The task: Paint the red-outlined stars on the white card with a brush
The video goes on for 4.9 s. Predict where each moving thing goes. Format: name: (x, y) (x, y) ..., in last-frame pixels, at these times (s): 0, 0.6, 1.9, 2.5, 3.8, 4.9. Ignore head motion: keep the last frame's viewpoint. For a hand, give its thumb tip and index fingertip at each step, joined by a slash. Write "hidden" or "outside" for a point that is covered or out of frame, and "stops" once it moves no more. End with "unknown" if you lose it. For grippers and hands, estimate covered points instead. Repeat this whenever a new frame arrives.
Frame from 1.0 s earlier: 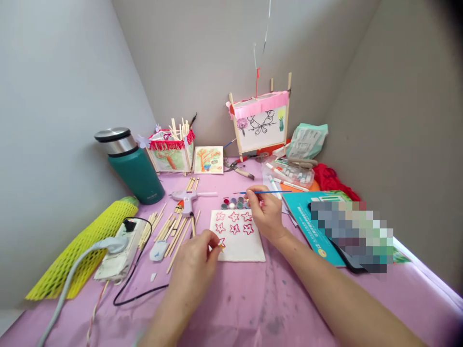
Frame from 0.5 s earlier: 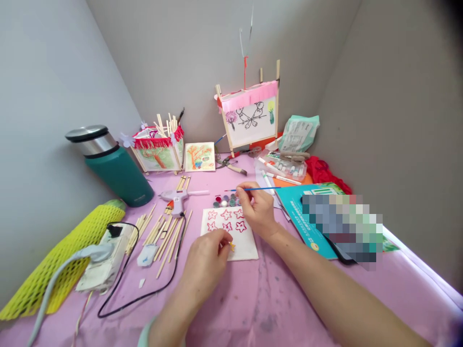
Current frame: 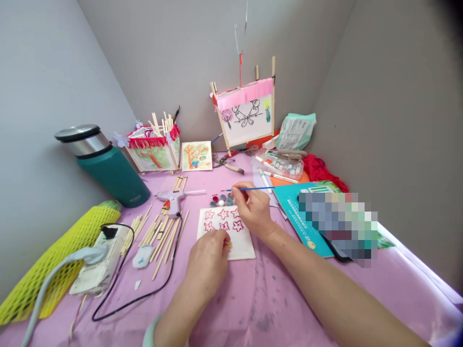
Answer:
left hand: (221, 245)/(229, 246) (211, 271)/(217, 266) (228, 260)/(229, 247) (235, 275)/(234, 258) (247, 277)/(235, 249) (235, 274)/(235, 250)

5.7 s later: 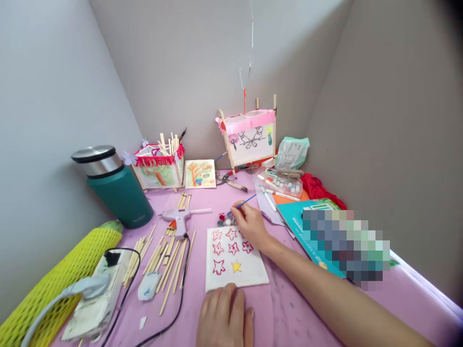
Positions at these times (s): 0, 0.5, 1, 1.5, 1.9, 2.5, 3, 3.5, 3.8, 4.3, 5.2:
thin blue paintbrush: (239, 205) (239, 208) (240, 208) (264, 217) (261, 222) (261, 224) (257, 228) (252, 233) stops
left hand: (241, 306)/(243, 295) (241, 304)/(242, 294) (241, 306)/(243, 292) (254, 304)/(242, 275) (256, 292)/(241, 267) (257, 290)/(242, 265) (257, 295)/(243, 272) stops
right hand: (234, 208)/(232, 212) (232, 211)/(228, 214) (232, 211)/(229, 214) (254, 219)/(253, 223) (252, 224)/(252, 229) (253, 225)/(252, 230) (250, 229)/(249, 236) (245, 236)/(245, 243) stops

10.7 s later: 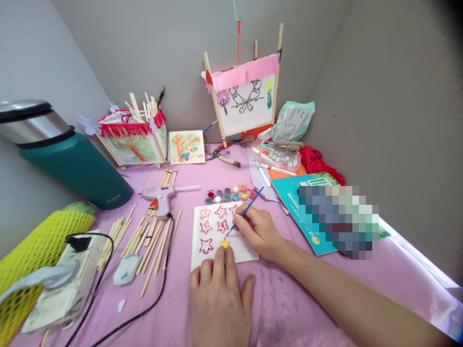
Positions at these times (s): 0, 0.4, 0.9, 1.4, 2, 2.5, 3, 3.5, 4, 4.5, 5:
thin blue paintbrush: (244, 213) (243, 214) (243, 214) (243, 214) (243, 215) (244, 214) (243, 214) (242, 215) (254, 203) (231, 181) (225, 181)
right hand: (236, 217)/(236, 224) (235, 219)/(235, 226) (235, 220)/(235, 227) (236, 217)/(236, 224) (234, 219)/(234, 226) (235, 217)/(235, 225) (235, 218)/(235, 226) (235, 218)/(235, 226) (243, 206)/(241, 210) (224, 185)/(221, 189) (218, 185)/(216, 188)

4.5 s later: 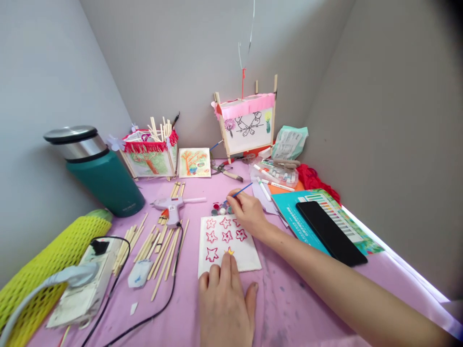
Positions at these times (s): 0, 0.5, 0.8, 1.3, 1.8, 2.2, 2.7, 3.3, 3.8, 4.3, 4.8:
thin blue paintbrush: (236, 195) (230, 194) (231, 195) (254, 218) (249, 225) stops
right hand: (230, 198)/(227, 201) (225, 198)/(222, 201) (226, 199)/(224, 202) (245, 220)/(246, 227) (241, 229)/(242, 237) (240, 230)/(242, 238) (240, 230)/(242, 239) (240, 229)/(242, 238) (240, 231)/(244, 239) stops

